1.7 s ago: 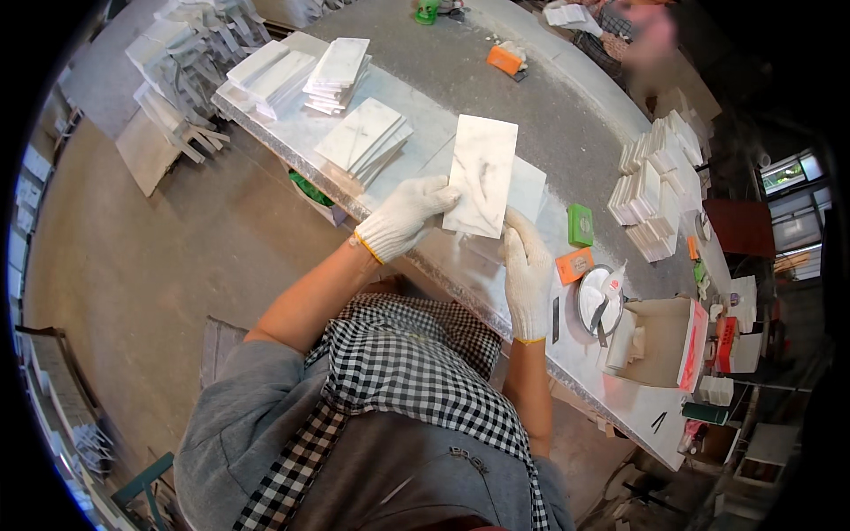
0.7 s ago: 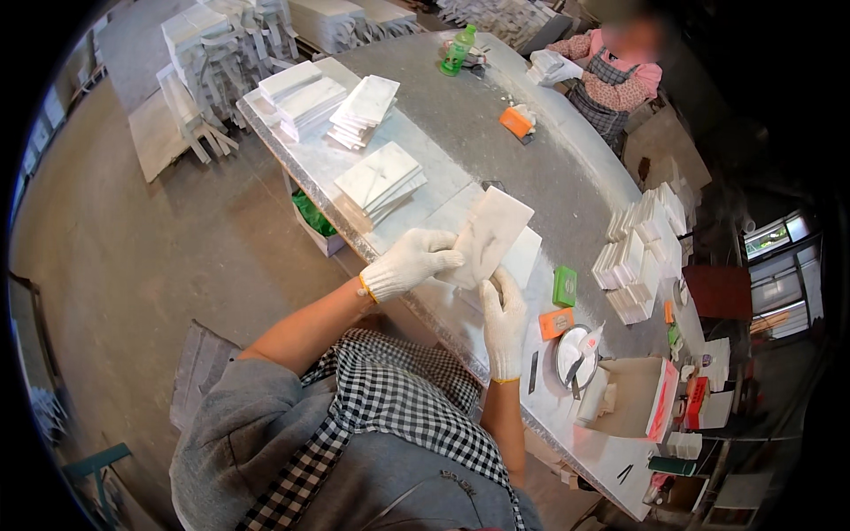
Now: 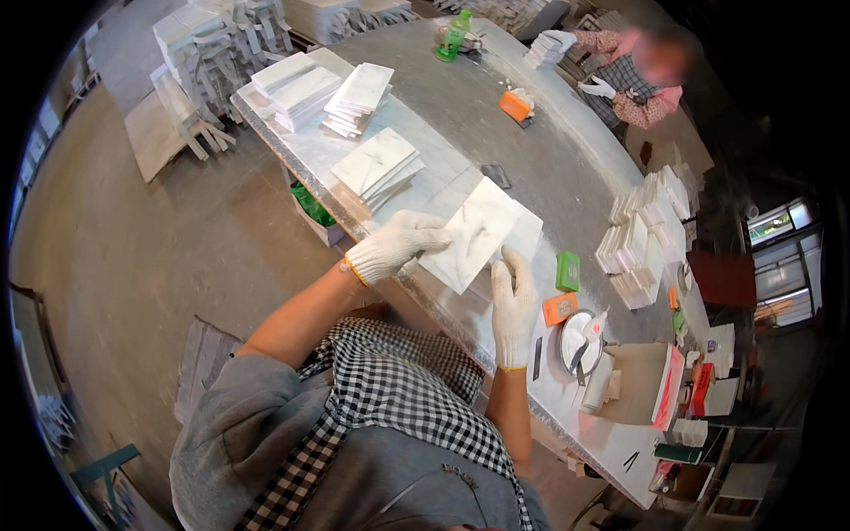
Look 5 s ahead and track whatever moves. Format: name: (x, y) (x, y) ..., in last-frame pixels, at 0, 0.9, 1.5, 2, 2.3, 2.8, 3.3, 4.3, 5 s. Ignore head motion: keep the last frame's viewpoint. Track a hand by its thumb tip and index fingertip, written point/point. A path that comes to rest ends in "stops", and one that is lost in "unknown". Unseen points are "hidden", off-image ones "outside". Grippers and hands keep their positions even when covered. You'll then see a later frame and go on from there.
white veined marble tile: (471, 235) (478, 268) (532, 288) (550, 321) (537, 325) (531, 322) (532, 325) (530, 315) (537, 316)
left hand: (447, 237)/(452, 243) (459, 252)/(462, 256) (476, 270)/(480, 292) (531, 321)/(526, 316) (528, 310)/(534, 317) (524, 305)/(529, 311) (531, 311)/(536, 318) (538, 316)/(533, 311) (544, 317)/(536, 317)
right hand: (498, 267)/(506, 250) (537, 267)/(523, 258) (551, 323)/(548, 308) (527, 347)/(529, 337) (513, 348)/(522, 337) (514, 356)/(524, 348) (509, 358)/(527, 349) (527, 368)/(537, 361) (570, 361)/(576, 363)

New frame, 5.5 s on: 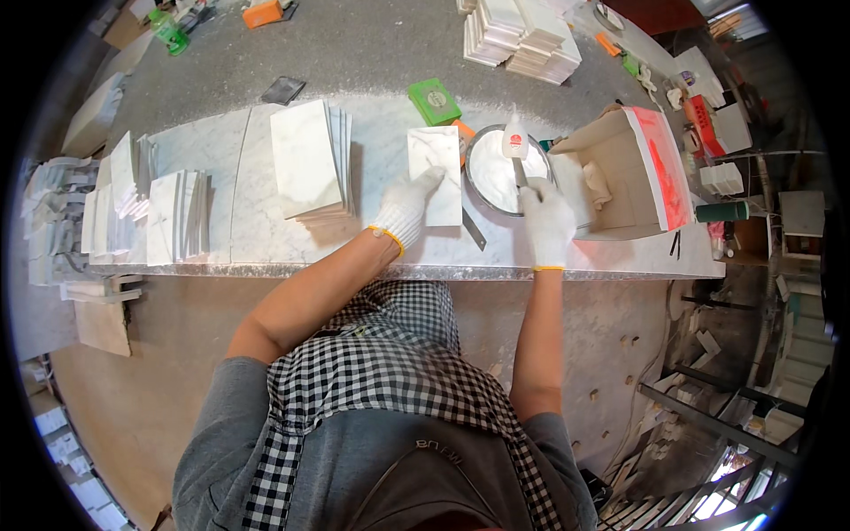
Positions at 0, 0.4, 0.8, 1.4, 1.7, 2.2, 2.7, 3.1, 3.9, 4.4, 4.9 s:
white veined marble tile: (434, 175) (440, 180) (442, 181) (445, 173) (446, 178) (443, 180) (441, 179) (438, 180) (435, 160) (444, 150) (451, 147)
flat steel scraper blade: (534, 204) (534, 204) (534, 204) (534, 204) (534, 204) (534, 204) (533, 193) (539, 192) (506, 197) (497, 189) (504, 192)
flat steel scraper blade: (521, 175) (543, 179) stops
left hand: (441, 169)/(440, 173) (444, 173)/(444, 175) (446, 176)/(445, 177) (448, 168)/(446, 171) (449, 171)/(449, 174) (447, 173)/(445, 175) (446, 175)/(445, 177) (444, 175)/(442, 177) (440, 152)/(441, 148) (449, 142)/(448, 140) (460, 142)/(458, 138)
right hand: (530, 192)/(533, 185) (558, 192)/(557, 188) (551, 189)/(549, 186) (553, 191)/(551, 188) (551, 185)/(552, 185) (555, 203)/(564, 200) (556, 206)/(556, 200) (561, 204)/(561, 201) (526, 211)/(527, 210) (512, 203)/(510, 197) (517, 207)/(512, 204)

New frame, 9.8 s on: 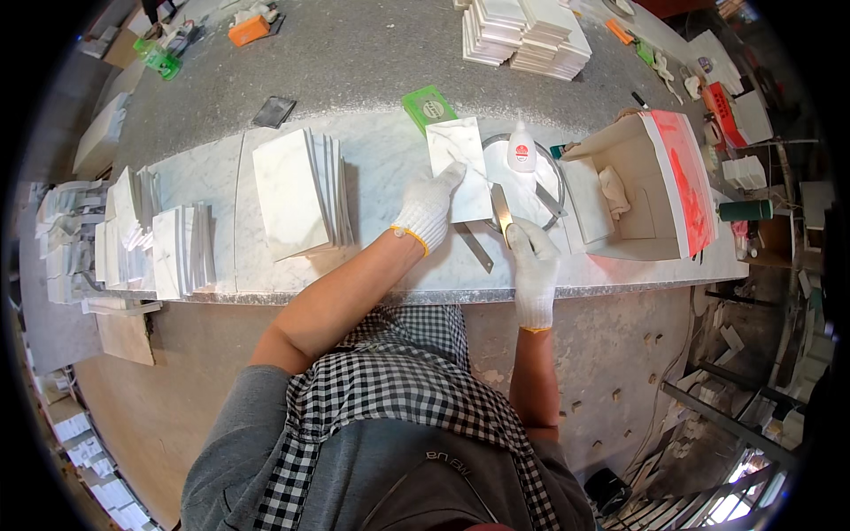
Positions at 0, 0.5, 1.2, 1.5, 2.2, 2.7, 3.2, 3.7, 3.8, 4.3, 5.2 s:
flat steel scraper blade: (502, 208) (505, 207) (497, 212) (523, 220) (528, 231) stops
small white glue bottle with red label: (521, 150) (521, 150) (521, 150) (521, 150) (521, 150) (521, 194) (509, 215) (508, 214) (507, 214) (508, 214) (529, 163)
right hand: (514, 230)/(510, 223) (516, 229)/(517, 220) (514, 232)/(510, 227) (536, 237)/(533, 231) (517, 156)/(537, 148) (526, 208)/(530, 200) (517, 222)/(518, 224) (516, 223)/(518, 223) (514, 222)/(517, 221) (515, 223)/(518, 223) (534, 164)/(535, 160)

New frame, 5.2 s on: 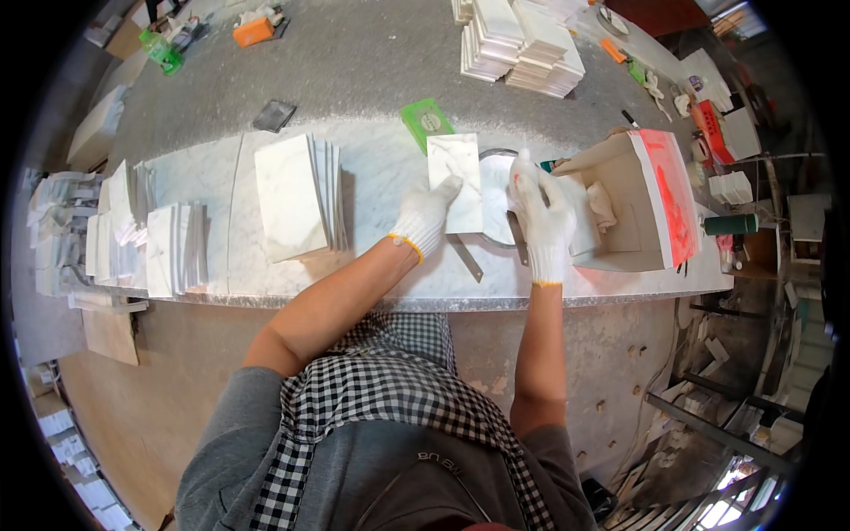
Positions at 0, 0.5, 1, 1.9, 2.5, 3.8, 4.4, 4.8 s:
white veined marble tile: (456, 183) (456, 179) (490, 147) (489, 148) (491, 149) (400, 243) stops
flat steel scraper blade: (518, 238) (518, 238) (525, 236) (528, 228) (538, 231) (435, 279) (427, 266) (427, 261)
small white glue bottle with red label: (521, 177) (513, 159) stops
left hand: (458, 179)/(458, 177) (458, 176)/(456, 173) (490, 158)/(481, 147) (491, 158)/(484, 150) (492, 152)/(487, 148) (394, 260)/(372, 227) (402, 272)/(406, 240) (401, 271)/(409, 236)
right hand: (525, 178)/(526, 173) (515, 163)/(524, 157) (516, 239)/(534, 232) (524, 225)/(524, 219) (530, 235)/(532, 234) (446, 293)/(446, 281) (439, 279)/(439, 269) (438, 276)/(438, 268)

